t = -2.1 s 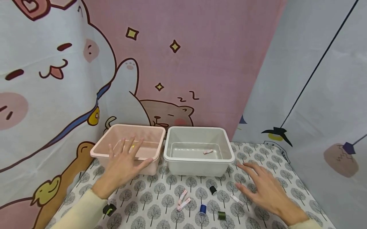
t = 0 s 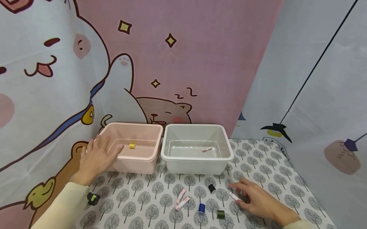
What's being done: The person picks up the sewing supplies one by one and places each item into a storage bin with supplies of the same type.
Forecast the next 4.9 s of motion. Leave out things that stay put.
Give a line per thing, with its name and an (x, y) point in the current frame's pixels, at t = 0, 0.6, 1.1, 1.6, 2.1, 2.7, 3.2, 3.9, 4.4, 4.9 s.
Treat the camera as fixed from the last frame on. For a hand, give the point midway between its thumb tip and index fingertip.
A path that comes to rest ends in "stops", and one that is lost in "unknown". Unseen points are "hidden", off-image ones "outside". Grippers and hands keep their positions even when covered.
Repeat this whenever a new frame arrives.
small white and pink clip: (235, 197) (234, 196) (234, 195) (236, 191) (235, 182) (230, 167) (222, 152) (208, 135) (200, 130) (194, 150)
right hand: (234, 195) (235, 195) (235, 195) (238, 191) (238, 183) (235, 170) (226, 154) (213, 136) (204, 131) (201, 127)

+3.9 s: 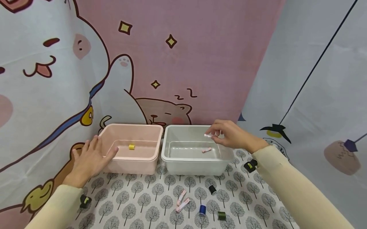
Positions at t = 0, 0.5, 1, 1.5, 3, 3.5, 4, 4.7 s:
small white and pink clip: (209, 135) (200, 131) (195, 151) stops
right hand: (214, 137) (205, 131) (201, 128) (203, 130) (213, 155) (220, 163) (220, 173) (215, 187)

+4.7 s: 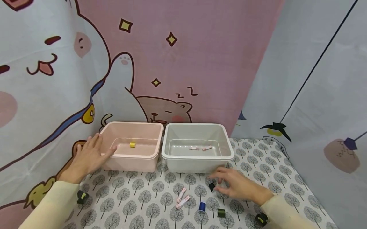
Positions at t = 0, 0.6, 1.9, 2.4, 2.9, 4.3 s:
black thread spool: (212, 187) (212, 187) (211, 184) (209, 181) (202, 175) (175, 142)
right hand: (215, 185) (214, 188) (213, 186) (211, 182) (205, 177) (176, 144)

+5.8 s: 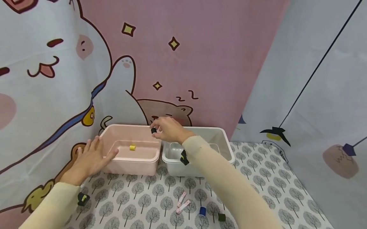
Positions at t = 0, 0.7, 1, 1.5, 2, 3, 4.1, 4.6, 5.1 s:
black thread spool: (154, 130) (155, 147) (155, 154) stops
right hand: (155, 131) (152, 128) (154, 129) (160, 132) (167, 136) (181, 153) (200, 184) (213, 200) (219, 218)

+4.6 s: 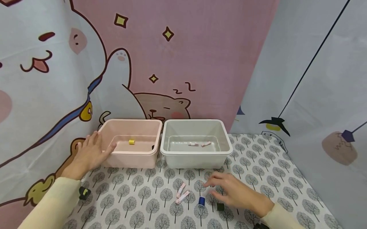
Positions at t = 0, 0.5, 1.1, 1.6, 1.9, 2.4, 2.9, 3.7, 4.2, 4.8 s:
green thread spool: (220, 207) (220, 207) (219, 206) (217, 201) (215, 199) (213, 195) (209, 187) (204, 172) (199, 165) (191, 155)
right hand: (211, 191) (217, 209) (218, 210) (216, 205) (214, 202) (212, 197) (209, 190) (204, 175) (200, 167) (192, 157)

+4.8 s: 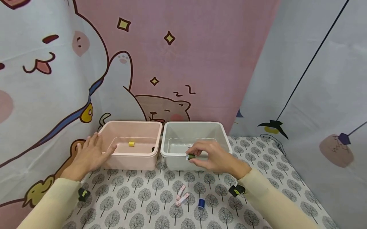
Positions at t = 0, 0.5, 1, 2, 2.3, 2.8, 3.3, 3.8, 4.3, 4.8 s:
green thread spool: (191, 156) (187, 149) (179, 142) (164, 130) (160, 127) (156, 124) (150, 121) (149, 121) (148, 130) (148, 130)
right hand: (193, 159) (188, 150) (181, 144) (166, 131) (162, 128) (158, 125) (151, 123) stops

